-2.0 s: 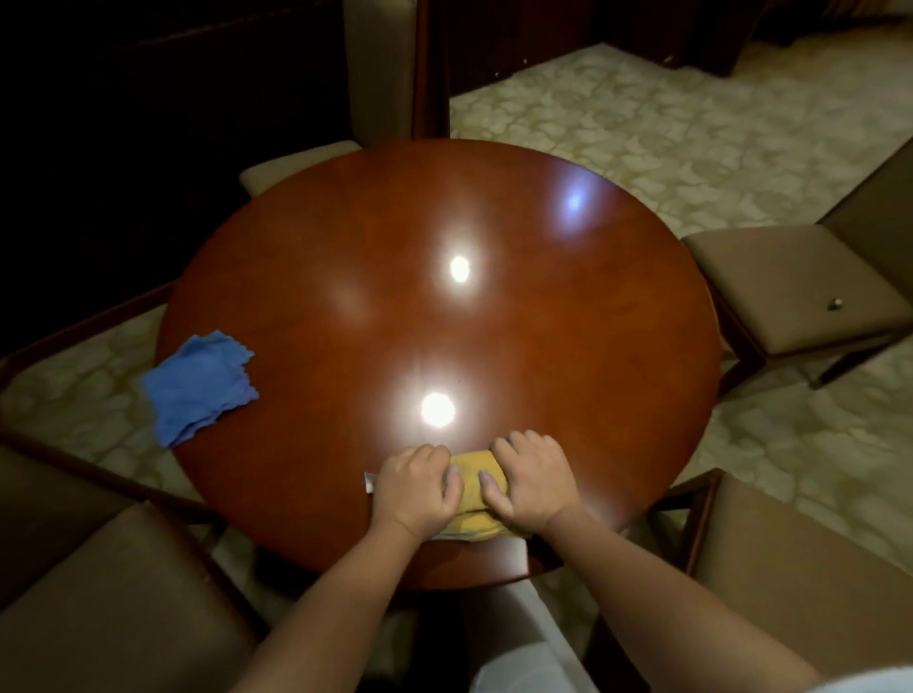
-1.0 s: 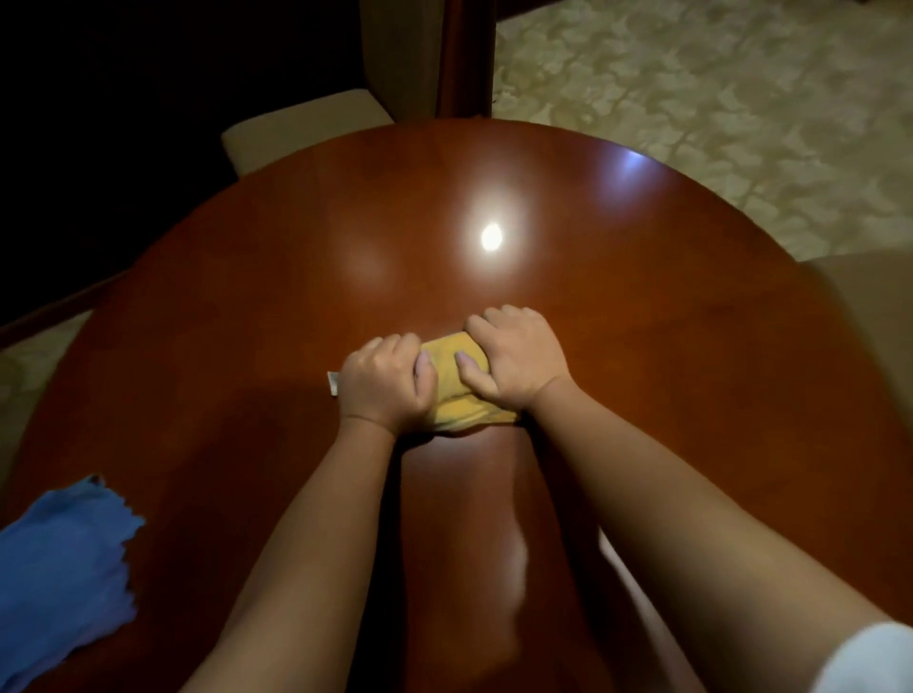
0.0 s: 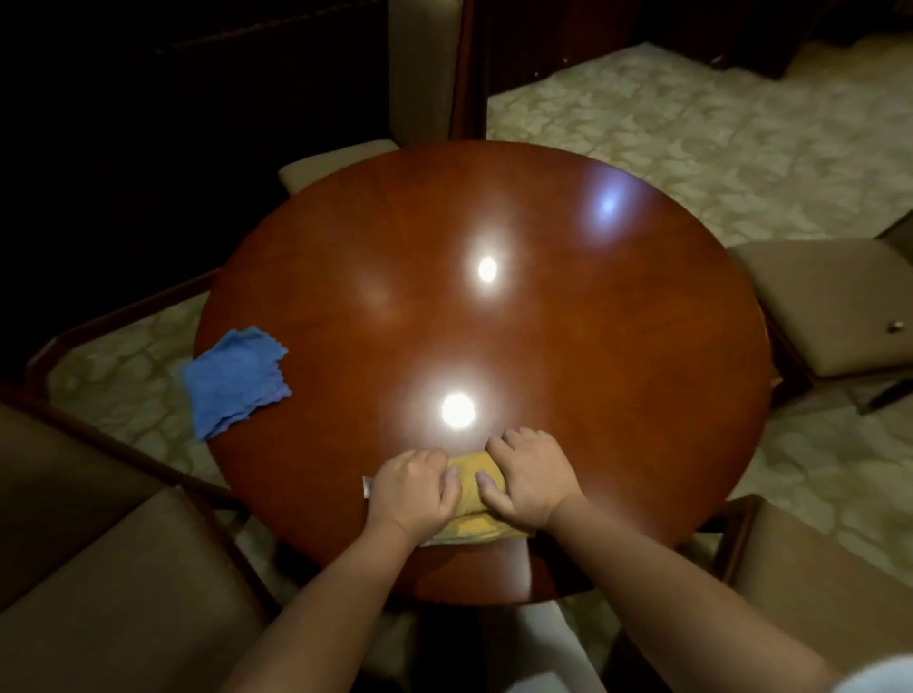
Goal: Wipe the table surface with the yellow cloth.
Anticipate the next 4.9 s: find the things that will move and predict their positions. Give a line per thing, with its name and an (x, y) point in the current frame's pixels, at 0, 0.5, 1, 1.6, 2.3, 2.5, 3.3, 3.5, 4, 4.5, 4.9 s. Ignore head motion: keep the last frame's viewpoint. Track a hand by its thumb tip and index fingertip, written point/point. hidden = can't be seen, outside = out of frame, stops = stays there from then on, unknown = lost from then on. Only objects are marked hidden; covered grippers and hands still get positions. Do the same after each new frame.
yellow cloth: (466, 499) (466, 445) (460, 326) (462, 410) (447, 412) (442, 368) (431, 472) (430, 467) (406, 354) (395, 345) (366, 516)
left hand: (451, 467)/(436, 485) (452, 417)/(438, 431) (442, 303)/(434, 318) (444, 386)/(432, 402) (431, 386)/(421, 401) (426, 344)/(417, 360) (413, 442)/(402, 459) (411, 439)/(402, 454) (383, 332)/(379, 351) (372, 323)/(367, 342) (340, 493)/(336, 514)
right hand: (476, 472)/(500, 467) (476, 420)/(497, 416) (466, 301)/(482, 301) (470, 384)/(490, 382) (455, 384)/(477, 380) (450, 339)/(471, 341) (441, 445)/(466, 440) (439, 438)/(462, 431) (408, 324)/(428, 322) (398, 318)/(418, 315) (369, 484)/(395, 468)

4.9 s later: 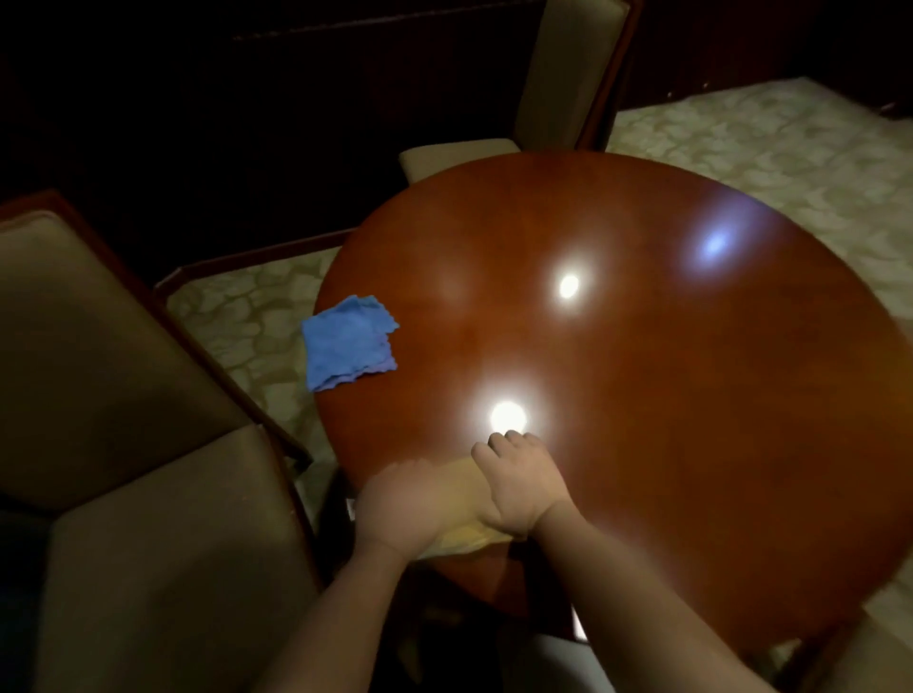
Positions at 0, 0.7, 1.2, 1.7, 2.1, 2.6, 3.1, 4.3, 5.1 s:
yellow cloth: (454, 507) (441, 398) (452, 391) (473, 528) (477, 591) (449, 645) (367, 596) (313, 623) (416, 466)
left hand: (434, 478)/(423, 496) (423, 373)/(416, 393) (435, 368)/(425, 387) (471, 494)/(461, 500) (465, 538)/(468, 542) (428, 615)/(428, 578) (350, 557)/(356, 514) (257, 626)/(246, 592) (355, 430)/(344, 416)
right hand: (464, 477)/(489, 468) (448, 361)/(468, 359) (460, 358)/(479, 355) (499, 516)/(526, 509) (502, 601)/(528, 556) outside/(495, 667) (431, 592)/(436, 548) (373, 551)/(366, 539) (434, 385)/(432, 382)

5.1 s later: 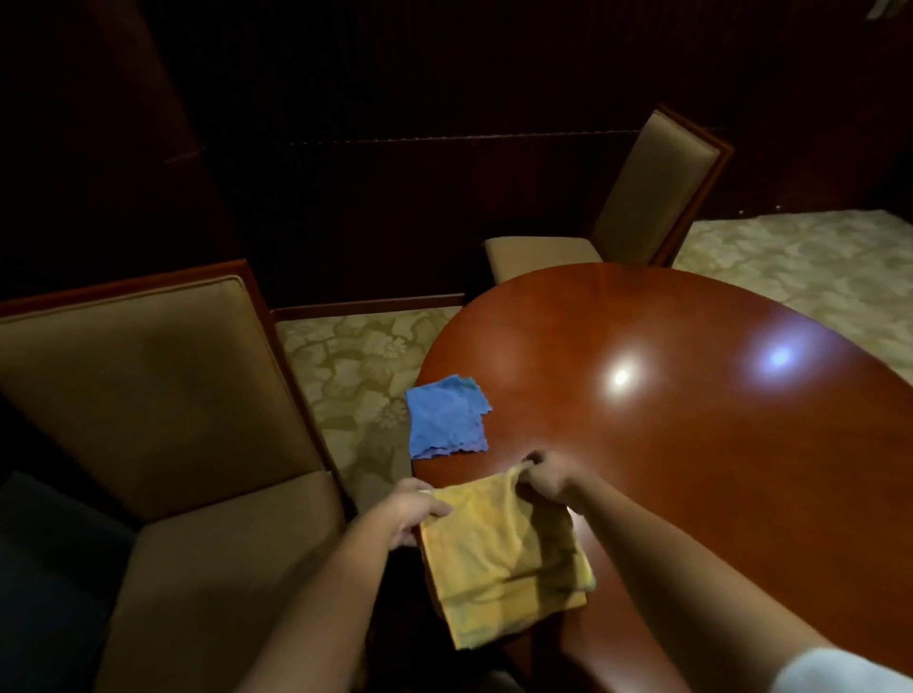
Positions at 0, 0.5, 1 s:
yellow cloth: (502, 553) (486, 507) (476, 509)
left hand: (453, 507)/(443, 491) (437, 469)/(420, 452) (448, 490)/(443, 464)
right hand: (526, 476)/(521, 471) (511, 436)/(507, 415) (477, 472)/(481, 437)

